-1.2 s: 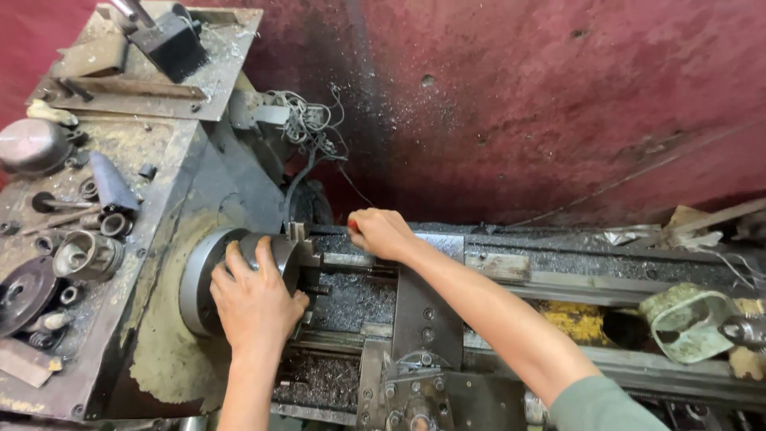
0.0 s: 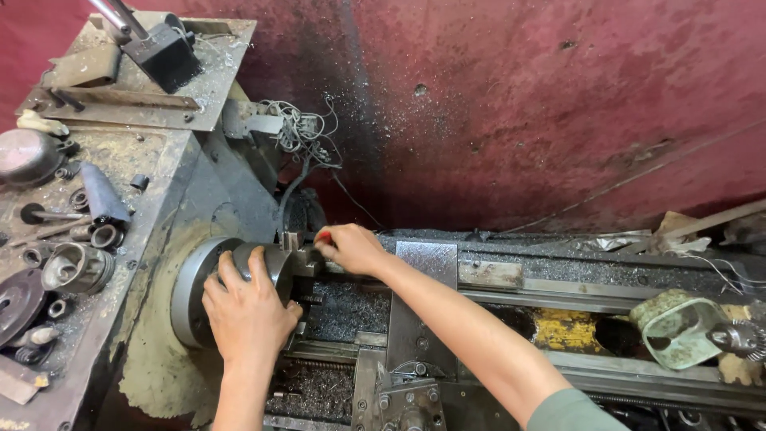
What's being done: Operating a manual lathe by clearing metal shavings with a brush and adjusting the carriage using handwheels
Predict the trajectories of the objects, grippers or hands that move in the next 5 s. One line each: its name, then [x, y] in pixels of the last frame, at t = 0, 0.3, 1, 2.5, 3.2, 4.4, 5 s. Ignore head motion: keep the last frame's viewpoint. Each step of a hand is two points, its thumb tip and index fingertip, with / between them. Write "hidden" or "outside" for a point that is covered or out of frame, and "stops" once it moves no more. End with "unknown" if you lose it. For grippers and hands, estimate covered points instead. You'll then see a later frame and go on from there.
red-handled brush: [323, 241] [320, 243] [320, 245] [318, 241] [327, 229] [349, 231] [343, 245]
right hand: [318, 249]/[318, 247] [316, 247]/[319, 246] [312, 251]/[309, 249] [309, 250]/[304, 247] [321, 235]/[325, 239] [347, 233]/[347, 234] [343, 250]/[349, 250]

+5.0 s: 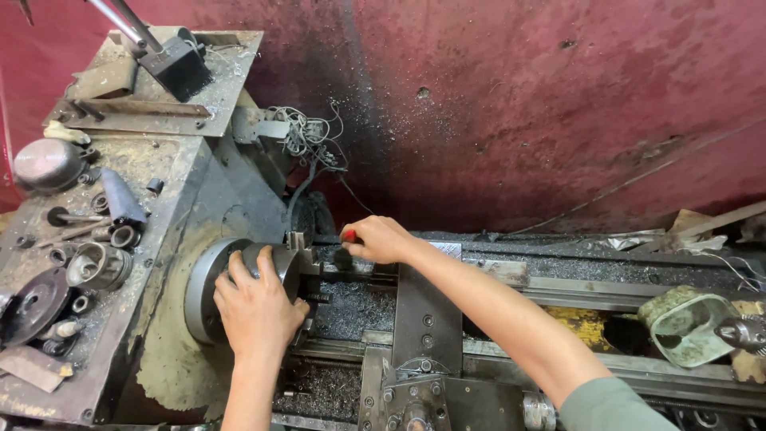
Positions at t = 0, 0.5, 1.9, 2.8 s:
red-handled brush: [348, 243] [354, 243] [346, 237] [322, 245]
right hand: [348, 248]/[354, 248] [354, 249]/[361, 250] [342, 242]/[348, 244] [321, 252]/[320, 248]

